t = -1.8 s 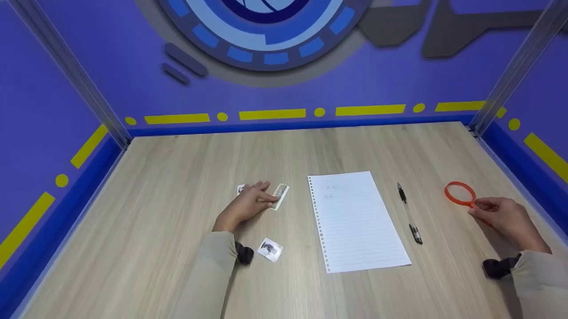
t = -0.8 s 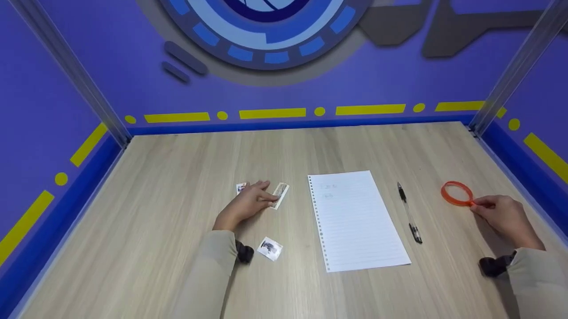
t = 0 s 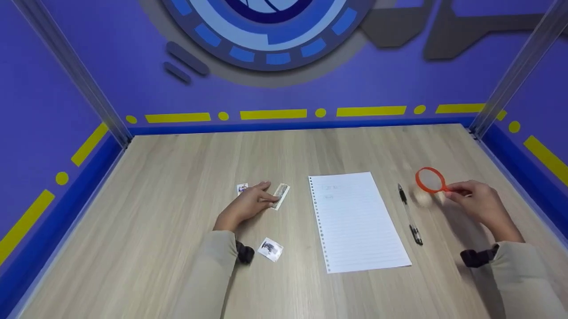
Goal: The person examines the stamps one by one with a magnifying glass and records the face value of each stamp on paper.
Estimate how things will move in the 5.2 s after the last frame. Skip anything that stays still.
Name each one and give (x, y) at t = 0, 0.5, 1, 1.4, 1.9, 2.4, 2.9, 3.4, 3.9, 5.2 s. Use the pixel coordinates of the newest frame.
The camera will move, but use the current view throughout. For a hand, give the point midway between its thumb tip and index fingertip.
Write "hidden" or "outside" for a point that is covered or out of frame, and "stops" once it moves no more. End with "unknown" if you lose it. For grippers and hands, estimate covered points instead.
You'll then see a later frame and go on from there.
orange magnifying glass: (437, 184) (393, 181) (356, 179) (328, 186) (304, 195) (292, 206) (291, 213) (292, 212) (306, 199) (375, 172)
right hand: (446, 196) (405, 190) (367, 188) (340, 193) (316, 201) (305, 209) (304, 214) (306, 214) (319, 202) (388, 181)

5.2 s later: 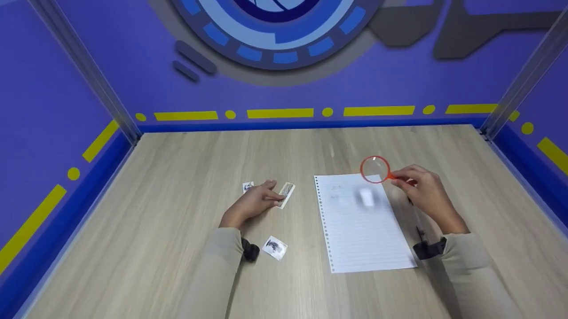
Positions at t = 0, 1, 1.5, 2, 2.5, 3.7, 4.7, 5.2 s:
orange magnifying glass: (382, 173) (440, 184) (461, 192) (464, 199) stops
left hand: (284, 203) (284, 203) (284, 202) (283, 202) (285, 194) (319, 206) unknown
right hand: (394, 182) (450, 196) (466, 206) (471, 213) (472, 214) (450, 195) (421, 196) (414, 198)

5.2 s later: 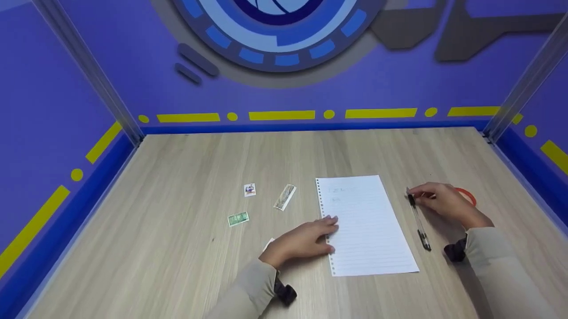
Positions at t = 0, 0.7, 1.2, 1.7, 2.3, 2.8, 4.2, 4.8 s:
clear pen with black cap: (418, 219) (413, 220) (402, 219) (395, 206) (392, 171) (386, 174) (369, 193) (369, 196)
right hand: (415, 201) (414, 205) (414, 209) (412, 205) (404, 191) (387, 196) (347, 205) (346, 207)

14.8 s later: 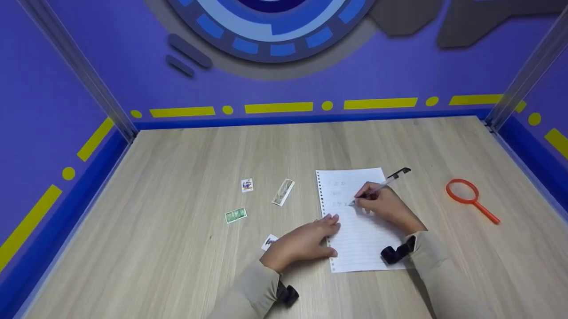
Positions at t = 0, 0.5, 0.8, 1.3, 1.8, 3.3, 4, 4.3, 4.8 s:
clear pen with black cap: (381, 185) (382, 185) (383, 185) (382, 183) (380, 182) (392, 175) (412, 174) (421, 173) (432, 175)
right hand: (359, 204) (359, 201) (359, 200) (359, 199) (356, 196) (368, 192) (386, 189) (395, 188) (406, 190)

